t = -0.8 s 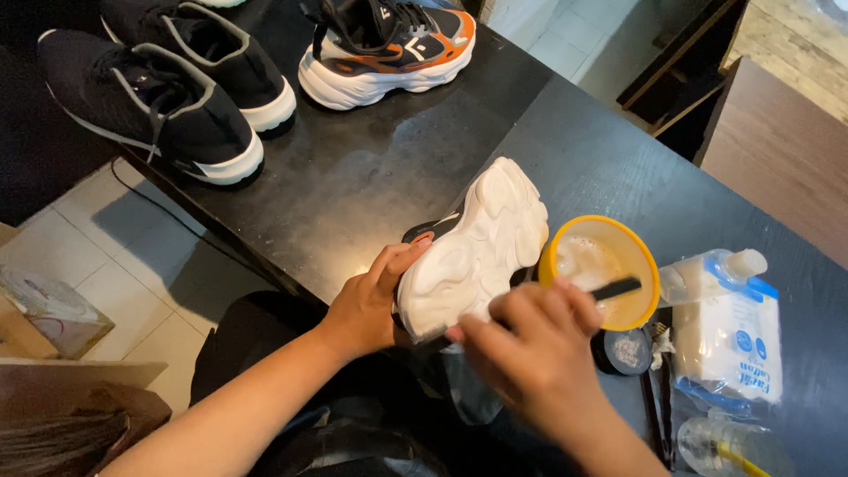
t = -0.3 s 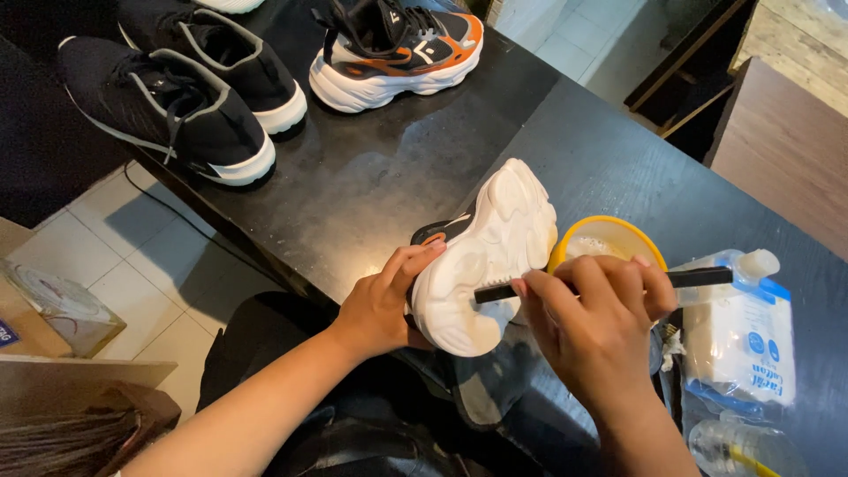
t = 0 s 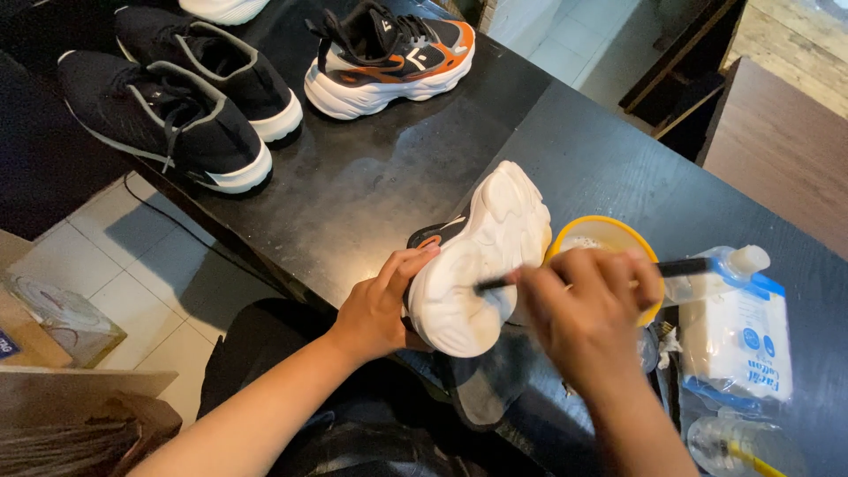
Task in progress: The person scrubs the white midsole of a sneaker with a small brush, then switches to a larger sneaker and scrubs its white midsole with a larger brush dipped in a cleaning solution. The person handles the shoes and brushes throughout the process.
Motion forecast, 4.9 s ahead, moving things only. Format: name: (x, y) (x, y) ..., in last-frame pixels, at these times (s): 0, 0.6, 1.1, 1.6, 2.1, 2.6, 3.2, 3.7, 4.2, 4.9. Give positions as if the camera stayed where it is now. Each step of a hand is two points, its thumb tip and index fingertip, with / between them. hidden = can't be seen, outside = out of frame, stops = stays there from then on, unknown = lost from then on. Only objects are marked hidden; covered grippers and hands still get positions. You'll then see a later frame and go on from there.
small black-handled brush: (592, 274) (522, 324) (593, 283) (509, 331) (581, 304) (543, 317) (591, 281) (519, 325) (595, 291) (549, 286)
left hand: (448, 342)/(434, 251) (453, 331)/(434, 250) (449, 340)/(435, 254) (443, 320)/(435, 254) (450, 339)/(432, 254) (452, 341)/(436, 254) (452, 344)/(441, 253) (450, 323)/(440, 253) (450, 343)/(436, 254) (451, 337)/(435, 255)
right hand: (518, 269)/(519, 279) (446, 331)/(464, 329) (512, 273)/(530, 282) (433, 335)/(458, 344) (500, 295)/(503, 300) (465, 327)/(481, 318) (518, 270)/(527, 275) (445, 325)/(462, 331) (519, 292)/(517, 295) (494, 303)/(499, 306)

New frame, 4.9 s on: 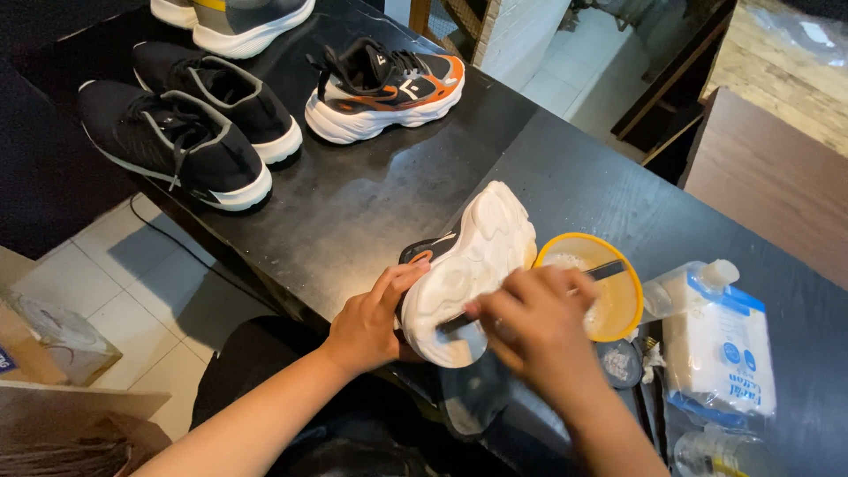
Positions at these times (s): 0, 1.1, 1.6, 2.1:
small black-handled brush: (530, 297) (545, 280) (551, 280) (505, 303)
right hand: (478, 313)/(482, 315) (491, 280)/(498, 283) (501, 278)/(506, 283) (457, 313)/(464, 314)

